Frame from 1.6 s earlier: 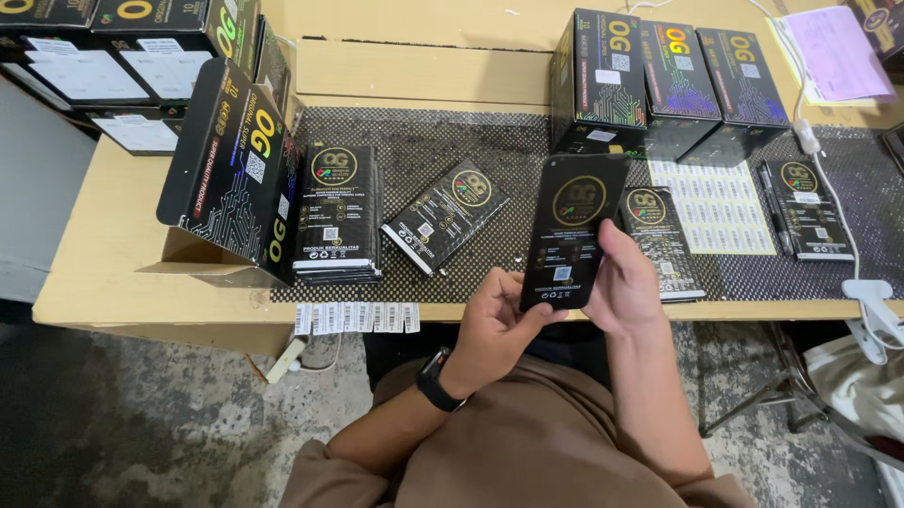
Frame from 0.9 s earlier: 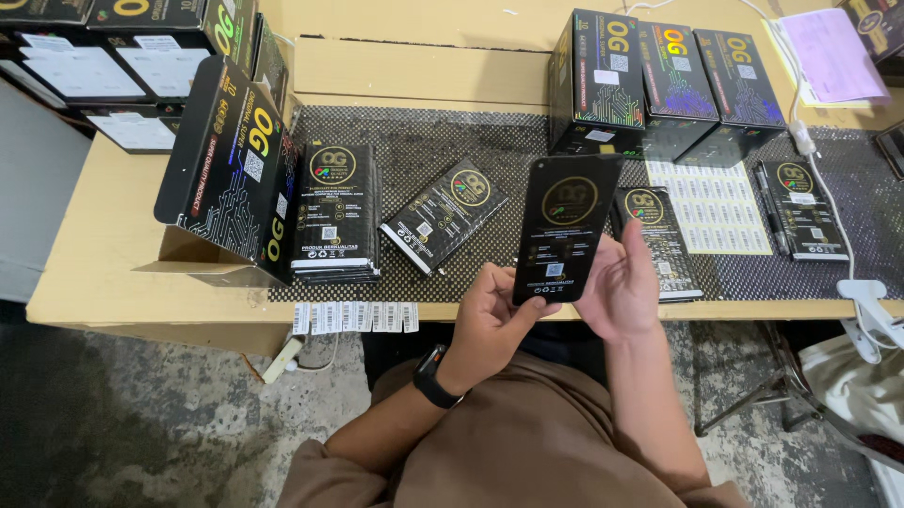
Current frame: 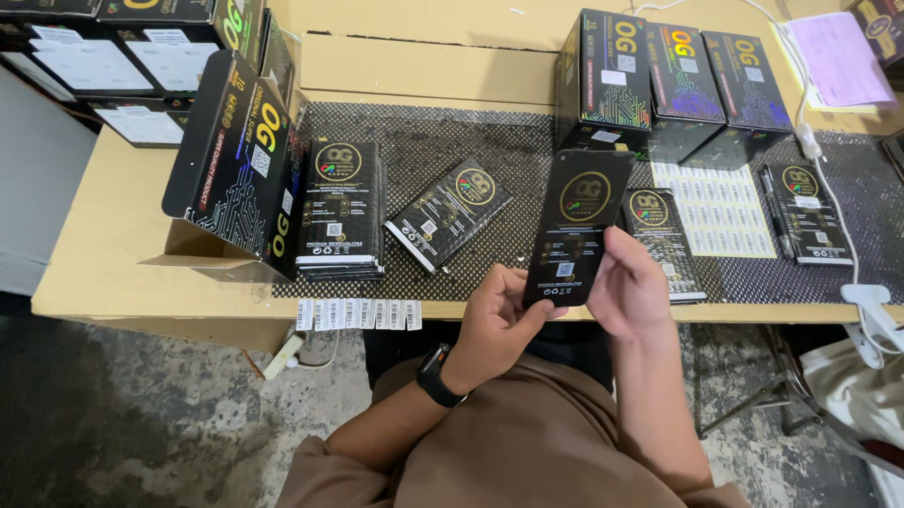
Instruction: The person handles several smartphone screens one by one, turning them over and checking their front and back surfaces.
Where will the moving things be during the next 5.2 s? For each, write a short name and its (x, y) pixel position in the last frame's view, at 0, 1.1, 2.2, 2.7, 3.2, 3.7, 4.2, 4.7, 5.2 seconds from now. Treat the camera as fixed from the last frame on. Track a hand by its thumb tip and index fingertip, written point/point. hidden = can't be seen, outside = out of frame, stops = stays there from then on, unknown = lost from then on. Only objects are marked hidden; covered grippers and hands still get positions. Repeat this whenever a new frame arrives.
smartphone screen with printed film: (576, 229) (587, 239) (570, 228) (580, 239) (586, 241) (566, 215) (476, 210) (292, 212) (480, 240)
small white barcode sticker: (412, 315) (412, 315) (412, 315) (412, 315) (412, 315) (412, 315) (412, 315) (412, 315) (495, 285)
left hand: (550, 310)/(531, 304) (556, 314)/(538, 307) (545, 306)/(528, 301) (554, 311)/(534, 310) (552, 315)/(534, 308) (541, 297)/(525, 281) (488, 267)/(497, 221) (342, 328)/(342, 219) (475, 338)/(492, 267)
right hand: (615, 234)/(585, 229) (620, 218)/(606, 200) (597, 236)/(579, 226) (617, 217)/(604, 209) (630, 193)/(622, 179) (571, 278)/(561, 248) (485, 320)/(508, 252) (458, 351)/(433, 330) (495, 305)/(517, 279)

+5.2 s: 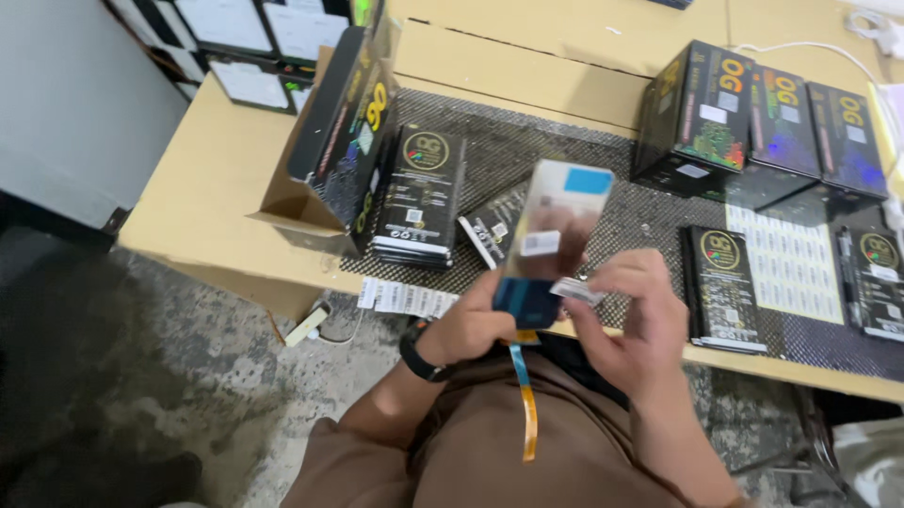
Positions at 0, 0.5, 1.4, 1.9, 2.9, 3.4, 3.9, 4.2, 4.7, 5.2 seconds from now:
smartphone screen with printed film: (552, 244) (579, 253) (580, 245) (659, 293) (744, 294) (702, 292) hidden hidden hidden hidden
black OG packaging sleeve: (497, 223) (497, 223) (497, 223) (517, 217) (556, 290) (614, 315) (631, 290) (746, 270) (745, 274) (802, 265)
black OG packaging sleeve: (420, 189) (420, 189) (420, 189) (420, 189) (420, 189) (420, 189) (420, 189) (420, 189) (432, 183) (588, 263)
left hand: (529, 340)/(559, 273) (543, 347)/(587, 276) (571, 310)/(583, 243) (616, 313)/(592, 248) (595, 338)/(605, 266) (633, 360)/(654, 272) (635, 344)/(588, 232) (488, 255)/(445, 192) (456, 232)/(423, 184) (533, 322)/(575, 268)
right hand: (565, 311)/(593, 289) (553, 288)/(600, 279) (565, 369)/(603, 301) (640, 321)/(644, 309) (713, 330)/(729, 315) (642, 338)/(654, 315) (576, 357)/(574, 350) (747, 314)/(756, 277) (713, 294)/(761, 274) (667, 294)/(656, 285)

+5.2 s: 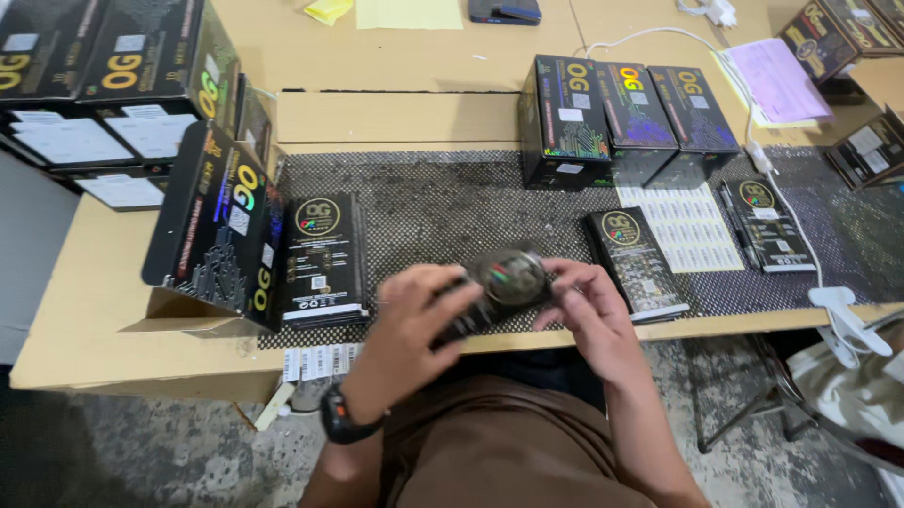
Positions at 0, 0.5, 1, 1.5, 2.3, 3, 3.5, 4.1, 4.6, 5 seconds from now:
black OG packaging sleeve: (483, 294) (518, 328) (467, 258) (432, 264) stops
smartphone screen with printed film: hidden hidden (641, 274) (525, 284) (469, 257) (435, 243) (429, 242) (487, 262) (499, 261) (528, 285)
left hand: (461, 357)/(480, 298) (483, 366)/(520, 315) (484, 322)/(447, 255) (502, 366)/(496, 281) (477, 322)/(445, 249) (451, 305)/(409, 242) (448, 298)/(416, 231) (514, 345)/(468, 261) (517, 336)/(478, 260) (525, 369)/(521, 274)
right hand: (571, 298)/(559, 292) (568, 339)/(555, 340) (692, 287)/(681, 278) (598, 275)/(561, 281) (496, 338)/(509, 378) (470, 365)/(465, 358) (496, 399)/(486, 374) (515, 356)/(517, 338) (498, 352)/(544, 282) (540, 377)/(527, 352)

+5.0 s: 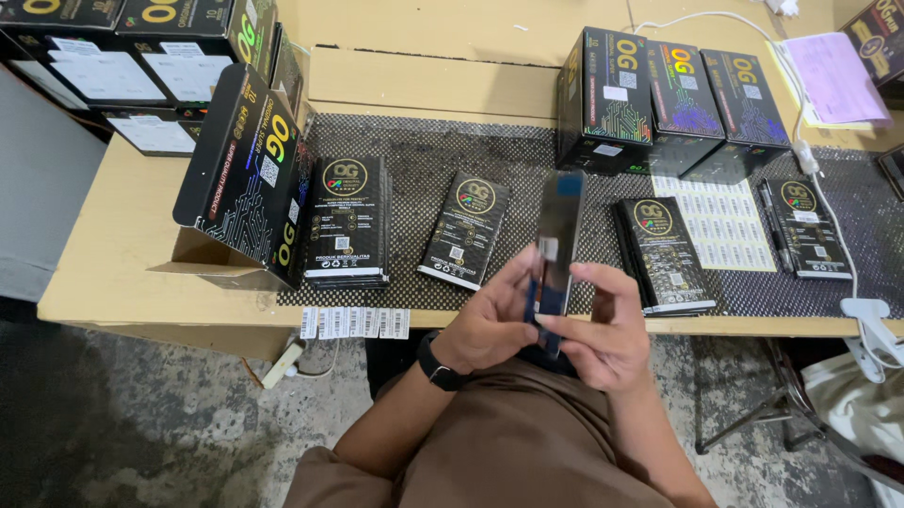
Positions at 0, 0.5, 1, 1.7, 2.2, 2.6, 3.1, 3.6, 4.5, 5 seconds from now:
smartphone screen with printed film: (555, 261) (580, 313) (556, 247) (543, 268) (508, 340) (579, 269) (580, 258) (570, 222) (569, 239) (552, 253)
left hand: (543, 347)/(547, 251) (543, 389)/(570, 289) (538, 329)/(520, 239) (569, 371)/(576, 356) (505, 299)/(510, 281) (553, 361)/(573, 322) (515, 285)/(523, 276) (558, 300)/(555, 290) (508, 297)/(516, 280) (479, 304)/(490, 268)
right hand: (560, 355)/(548, 329) (624, 296)/(597, 210) (601, 244)/(618, 188) (546, 280)/(525, 229) (511, 350)/(495, 265) (569, 270)/(579, 239) (634, 250)/(633, 231) (603, 211)/(603, 214) (677, 339)/(673, 334) (637, 352)/(633, 347)

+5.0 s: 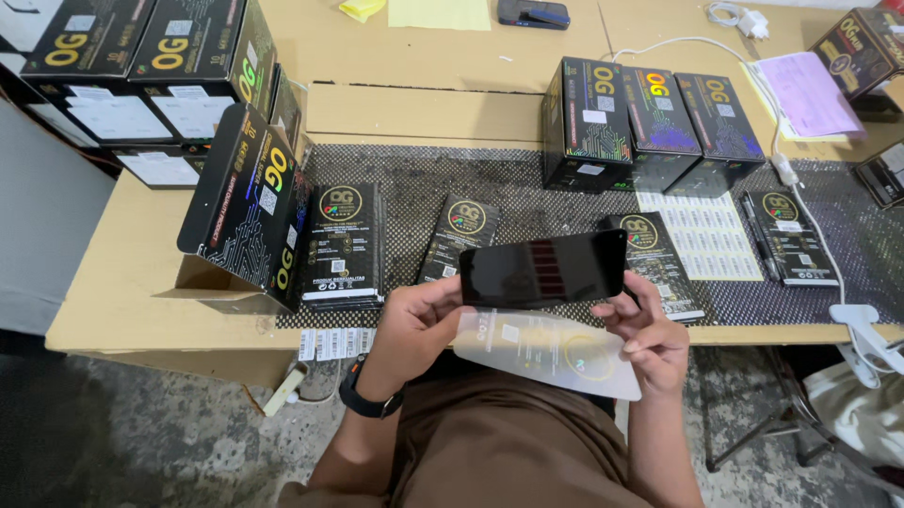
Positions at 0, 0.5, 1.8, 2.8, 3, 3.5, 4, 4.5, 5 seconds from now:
smartphone screen with printed film: (544, 270) (546, 285) (554, 311) (543, 315) (541, 312) (554, 325) (536, 251) (527, 239) (497, 207)
left hand: (475, 321)/(484, 286) (477, 314)/(485, 280) (476, 306)/(491, 306) (469, 311)/(480, 304) (468, 313)/(480, 306) (480, 322)/(494, 323) (489, 297)/(491, 272) (475, 294)/(473, 269) (445, 276)/(440, 254)
right hand: (633, 364)/(628, 359) (638, 354)/(634, 348) (641, 316)/(640, 315) (636, 300)/(636, 300) (636, 295)/(633, 294) (651, 346)/(648, 346) (584, 366)/(573, 333) (757, 339)/(831, 274) unknown

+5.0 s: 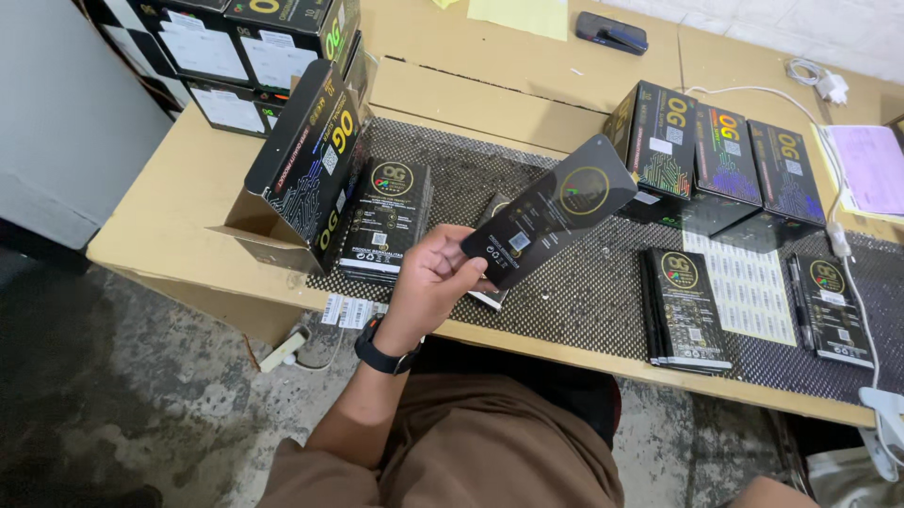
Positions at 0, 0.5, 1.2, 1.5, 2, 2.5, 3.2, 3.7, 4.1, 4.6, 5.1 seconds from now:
smartphone screen with printed film: (548, 213) (552, 214) (562, 233) (571, 241) (580, 247) (521, 237) (390, 204) (551, 287) (555, 295) (583, 319) (562, 302)
small white barcode sticker: hidden hidden (425, 328) (425, 328) (425, 328) (425, 328) (418, 325) (559, 288) (570, 280) (593, 300) (565, 283)
left hand: (481, 270)/(481, 248) (484, 273)/(483, 249) (531, 307)/(514, 283) (534, 313)/(520, 288) (547, 315)/(533, 263) (513, 281)/(531, 253) (417, 298)/(437, 239) (527, 373)/(559, 318) (518, 375)/(555, 338) (556, 401)/(584, 378) (536, 387)/(587, 336)

